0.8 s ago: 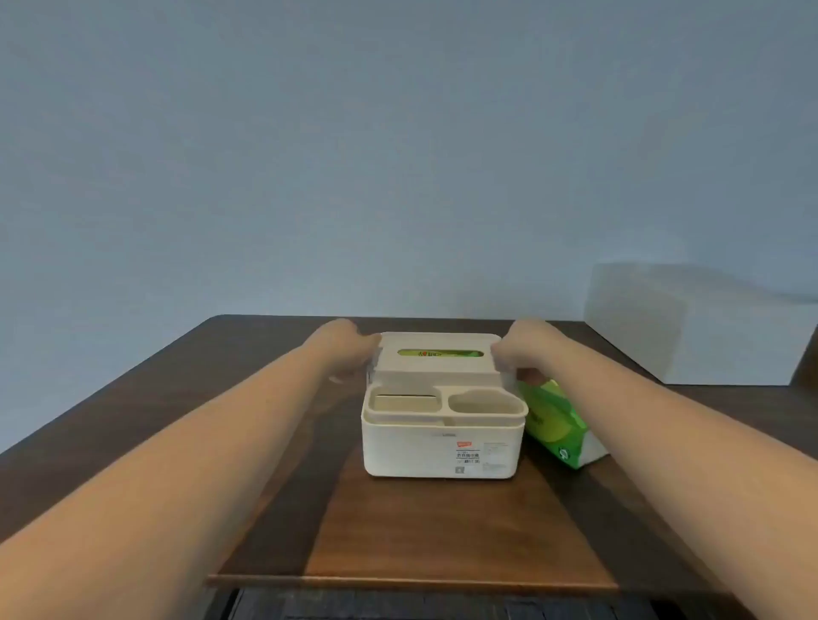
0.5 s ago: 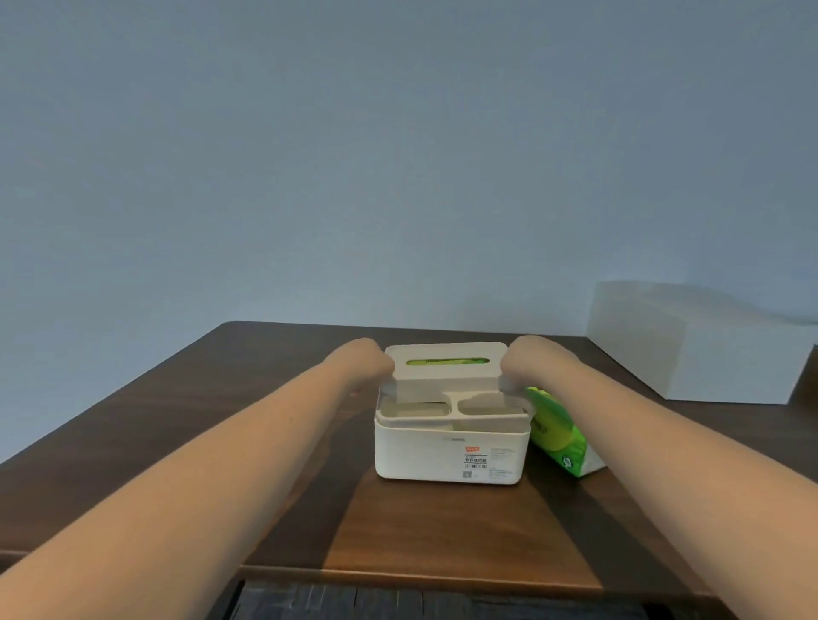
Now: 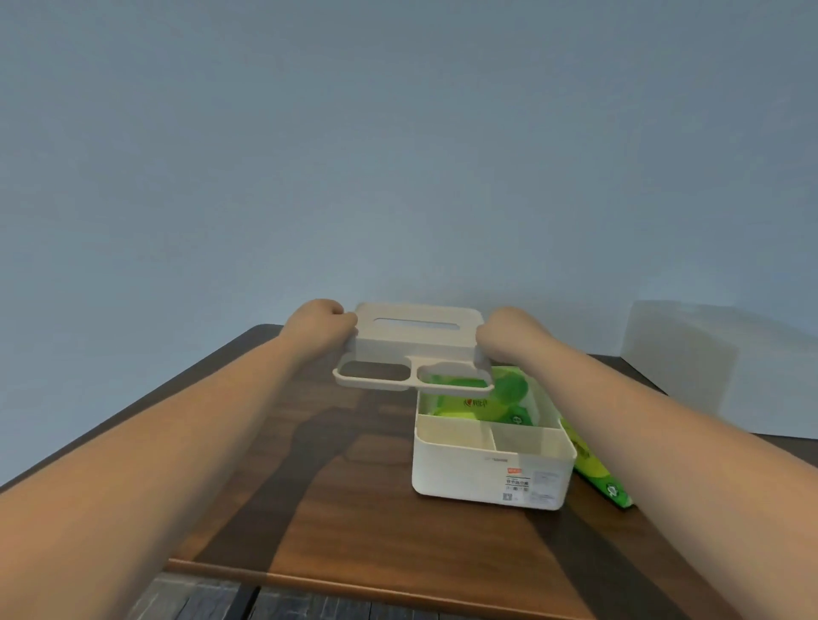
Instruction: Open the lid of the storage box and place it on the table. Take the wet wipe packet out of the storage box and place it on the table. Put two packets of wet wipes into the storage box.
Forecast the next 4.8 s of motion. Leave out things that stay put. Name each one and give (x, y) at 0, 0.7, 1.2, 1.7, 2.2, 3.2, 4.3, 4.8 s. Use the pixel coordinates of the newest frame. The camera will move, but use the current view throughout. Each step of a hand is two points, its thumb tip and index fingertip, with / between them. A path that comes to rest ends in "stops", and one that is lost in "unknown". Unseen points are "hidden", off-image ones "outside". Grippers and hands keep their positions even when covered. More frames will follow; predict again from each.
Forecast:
white slotted box lid: (415, 345) (310, 387) (316, 403) (329, 404) stops
flattened green wet wipe packet: (479, 399) (479, 399) (479, 399) (479, 399) (489, 395) (466, 305) (442, 358) (460, 357)
full green wet wipe packet: (596, 468) (596, 468) (596, 468) (603, 461) (611, 455) (602, 392) (503, 396) (483, 387)
left hand: (344, 323)/(344, 336) (250, 381)/(254, 390) (265, 378)/(260, 388) (338, 365)/(331, 374) (465, 401)/(459, 373) (411, 309)/(413, 307) (392, 356)/(393, 357) (309, 371)/(299, 365)
right hand: (488, 367)/(496, 360) (369, 405)/(378, 389) (381, 401)/(383, 399) (435, 342)/(431, 347) (561, 391)/(584, 388) (572, 389)/(602, 342) (469, 394)/(454, 364) (384, 340)/(384, 338)

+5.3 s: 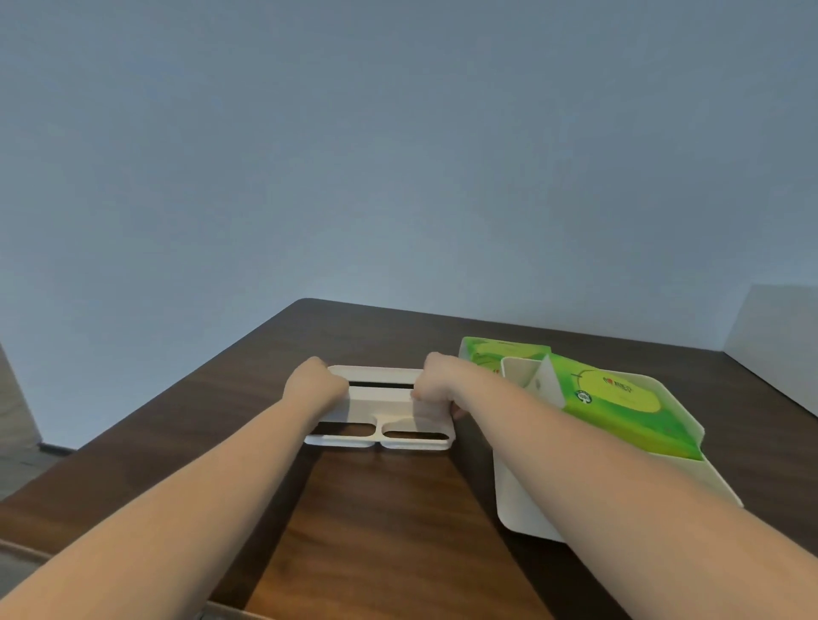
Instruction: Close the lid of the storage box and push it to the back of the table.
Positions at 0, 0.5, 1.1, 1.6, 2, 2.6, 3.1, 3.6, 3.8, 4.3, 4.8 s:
white slotted box lid: (381, 404) (479, 346) (670, 429) (645, 425) (631, 425) (686, 456) (673, 451) (680, 447) (733, 434) (772, 346) (747, 318)
white plastic storage box: (588, 467) (588, 467) (588, 467) (588, 467) (588, 467) (593, 488) (588, 482) (587, 481) (628, 472) (704, 402) (713, 367)
full green wet wipe packet: (613, 404) (613, 404) (613, 404) (613, 404) (613, 404) (613, 404) (613, 404) (627, 403) (665, 393) (736, 334) (727, 311)
left hand: (330, 384)/(320, 374) (410, 319)/(384, 306) (510, 378)/(513, 365) (495, 378)/(502, 341) (493, 379)/(500, 382) (529, 417)/(536, 397) (498, 420)/(522, 436) (508, 419)/(533, 433) (552, 412)/(569, 417) (659, 363)/(667, 373) (676, 332)/(682, 340)
right hand: (425, 386)/(432, 376) (522, 313)/(526, 312) (664, 386)/(696, 410) (637, 385)/(653, 394) (635, 384)/(647, 387) (694, 430)/(669, 408) (710, 457)/(676, 472) (699, 481)/(682, 485) (751, 470)/(728, 478) (812, 403)/(784, 401) (793, 359)/(778, 357)

